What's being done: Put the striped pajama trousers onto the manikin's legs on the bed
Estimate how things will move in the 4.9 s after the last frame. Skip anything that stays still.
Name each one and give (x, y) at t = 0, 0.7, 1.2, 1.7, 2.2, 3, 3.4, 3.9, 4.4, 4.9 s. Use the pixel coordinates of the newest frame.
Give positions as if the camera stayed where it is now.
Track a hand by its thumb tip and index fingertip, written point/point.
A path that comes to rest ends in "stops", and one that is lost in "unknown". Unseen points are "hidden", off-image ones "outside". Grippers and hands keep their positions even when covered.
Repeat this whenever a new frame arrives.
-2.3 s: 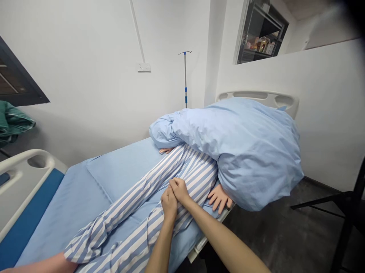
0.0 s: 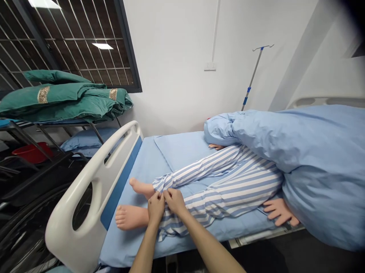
left hand: (163, 195)/(162, 202) (170, 191)/(170, 200) (174, 191)/(172, 200) (178, 191)/(175, 199) (185, 192)/(186, 199) (186, 191)/(184, 199) (189, 182)/(187, 191) (198, 176)/(197, 185) (199, 181)/(201, 189) (202, 183)/(202, 191)
right hand: (167, 192)/(169, 201) (173, 185)/(172, 194) (177, 183)/(179, 193) (181, 185)/(180, 195) (187, 183)/(188, 190) (196, 176)/(197, 186) (196, 180)/(197, 189) (199, 178)/(200, 187) (202, 173)/(206, 182) (203, 176)/(206, 184)

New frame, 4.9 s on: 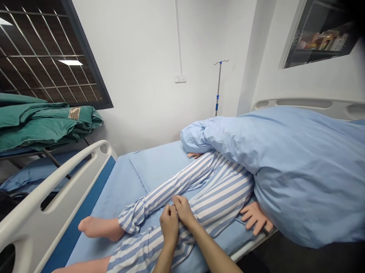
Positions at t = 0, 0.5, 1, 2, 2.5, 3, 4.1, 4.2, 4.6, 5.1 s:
left hand: (173, 206)/(174, 216) (177, 190)/(178, 200) (179, 197)/(180, 207) (187, 189)/(185, 199) (183, 195)/(185, 204) (186, 197)/(186, 206) (196, 190)/(200, 196) (196, 190)/(200, 197) (199, 192)/(199, 200) (196, 187)/(196, 196)
right hand: (174, 196)/(179, 206) (180, 193)/(180, 203) (181, 190)/(184, 199) (185, 192)/(184, 200) (186, 191)/(187, 201) (194, 181)/(197, 192) (198, 184)/(200, 193) (199, 183)/(200, 192) (209, 177)/(213, 186) (212, 178)/(215, 187)

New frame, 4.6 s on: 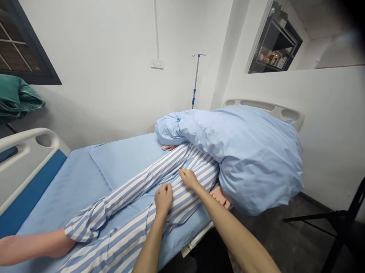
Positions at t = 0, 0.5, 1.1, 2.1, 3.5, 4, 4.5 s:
left hand: (170, 184)/(169, 192) (167, 180)/(166, 189) (182, 174)/(185, 182) (182, 175)/(184, 183) (89, 239)/(85, 255) (69, 246)/(72, 259) (70, 245)/(81, 248)
right hand: (181, 168)/(184, 177) (183, 169)/(186, 178) (185, 168)/(186, 177) (192, 163)/(195, 171) (186, 167)/(191, 174) (58, 240)/(72, 248) (76, 238)/(81, 250)

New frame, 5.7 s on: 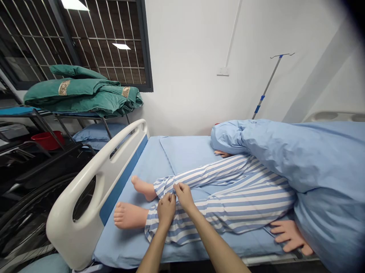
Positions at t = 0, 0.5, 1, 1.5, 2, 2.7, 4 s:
left hand: (173, 195)/(173, 203) (175, 191)/(172, 199) (178, 192)/(180, 200) (180, 191)/(180, 201) (184, 192)/(182, 201) (193, 191)/(193, 199) (209, 184)/(208, 193)
right hand: (176, 186)/(180, 194) (178, 189)/(181, 197) (182, 189)/(182, 198) (187, 184)/(190, 194) (190, 189)/(193, 198) (196, 187)/(198, 196) (210, 185)/(209, 194)

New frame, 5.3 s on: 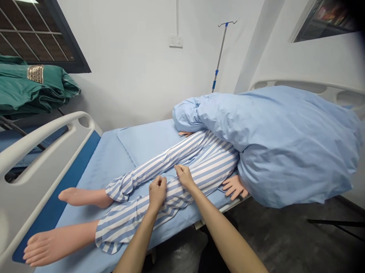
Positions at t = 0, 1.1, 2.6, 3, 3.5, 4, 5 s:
left hand: (165, 178)/(162, 187) (181, 171)/(178, 180) (189, 165)/(191, 171) (193, 167)/(193, 174) (198, 153)/(199, 160) (199, 162)/(202, 166) unknown
right hand: (176, 166)/(179, 174) (185, 154)/(189, 162) (191, 158)/(194, 166) (198, 156)/(202, 164) (201, 155)/(200, 163) (202, 155)/(203, 164) (182, 161)/(186, 165)

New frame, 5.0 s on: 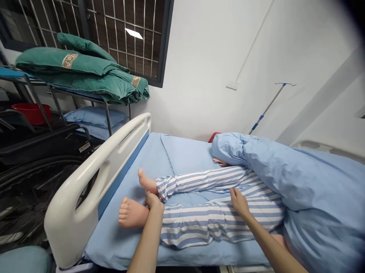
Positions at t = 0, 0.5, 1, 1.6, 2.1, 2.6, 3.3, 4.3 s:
manikin's right leg in striped pajamas: (185, 183) (178, 182) (183, 182) (182, 181) (183, 182) (184, 182) (214, 149) (218, 150)
right hand: (229, 189)/(230, 195) (145, 190)/(148, 183) (146, 193)/(153, 183) (153, 196)/(155, 187) (153, 194)/(155, 186) (153, 197)/(154, 186) (205, 131)/(198, 125) (212, 131)/(204, 124)

